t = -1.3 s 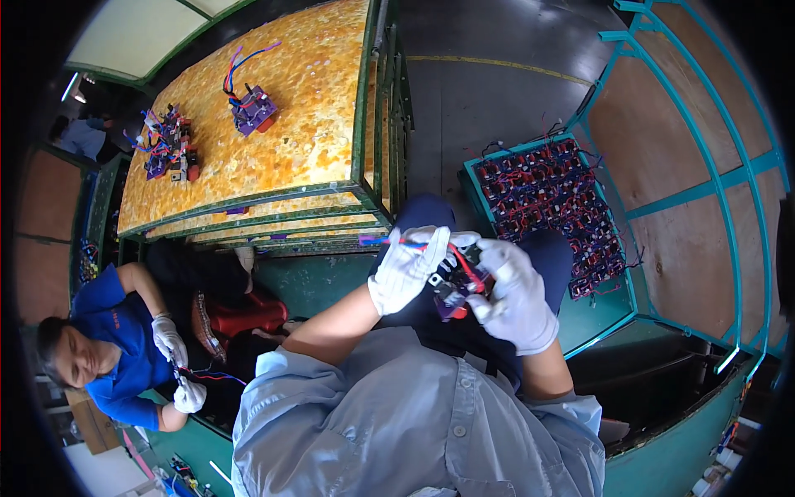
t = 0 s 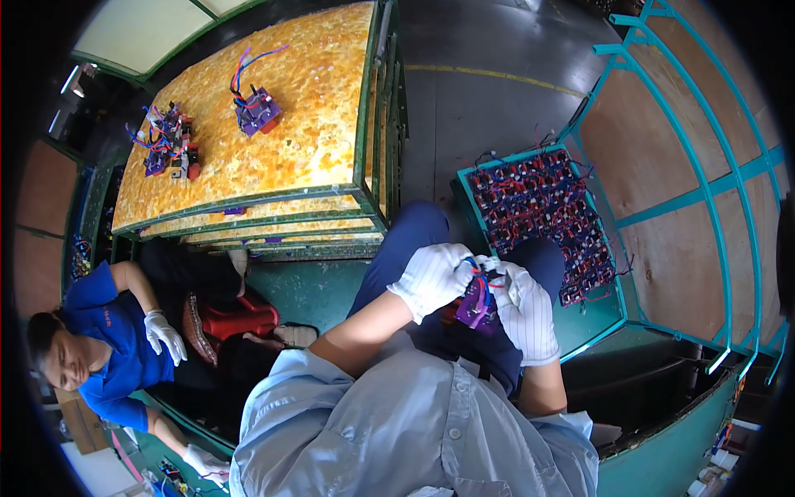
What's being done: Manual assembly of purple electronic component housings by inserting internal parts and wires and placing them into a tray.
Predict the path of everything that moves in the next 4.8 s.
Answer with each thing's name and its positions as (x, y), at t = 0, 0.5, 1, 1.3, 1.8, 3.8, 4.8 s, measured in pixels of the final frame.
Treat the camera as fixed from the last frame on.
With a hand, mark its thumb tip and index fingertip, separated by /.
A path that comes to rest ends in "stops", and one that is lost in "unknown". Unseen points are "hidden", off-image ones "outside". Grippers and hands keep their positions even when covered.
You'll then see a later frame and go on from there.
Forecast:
purple circuit board with wires: (477, 306) (503, 292) (483, 315) (472, 326) (461, 286) (470, 299) (478, 269)
left hand: (464, 259)/(462, 265) (464, 238)/(493, 261) (484, 304)/(495, 271) (479, 280)/(496, 299) (437, 233)/(452, 259) (492, 344)/(514, 222) (422, 240)/(448, 232)
right hand: (500, 284)/(501, 271) (574, 284)/(565, 282) (504, 275)/(503, 271) (486, 273)/(491, 266) (457, 299)/(489, 252) (495, 271)/(474, 252) (511, 271)/(508, 238)

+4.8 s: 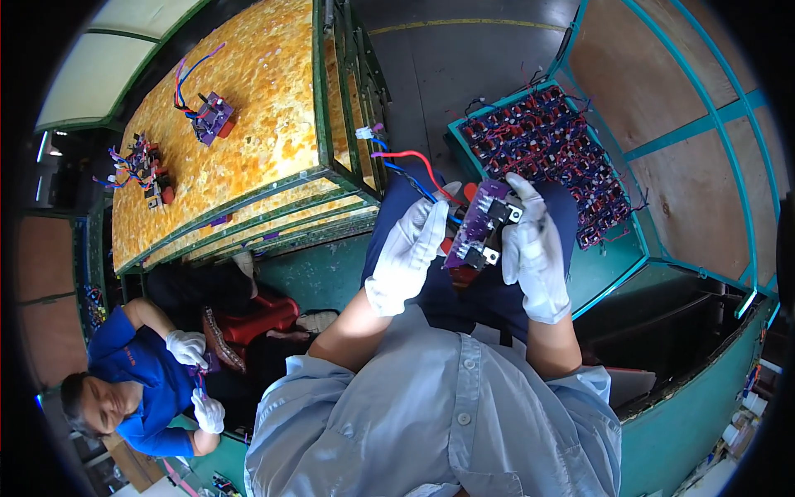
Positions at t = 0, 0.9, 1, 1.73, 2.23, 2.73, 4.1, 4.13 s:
purple circuit board with wires: (478, 226) (483, 240) (479, 241) (473, 242) (463, 240) (475, 221) stops
left hand: (412, 204)/(438, 191) (418, 218)/(438, 210) (435, 218)/(450, 208) (433, 229)/(440, 200) (420, 204)/(433, 218) (472, 256)/(461, 198) (436, 227)/(445, 203) (439, 229)/(446, 204)
right hand: (513, 225)/(507, 186) (508, 243)/(526, 187) (500, 247)/(522, 185) (489, 240)/(504, 201) (515, 238)/(512, 192) (495, 268)/(507, 205) (520, 221)/(504, 199) (521, 223)/(508, 200)

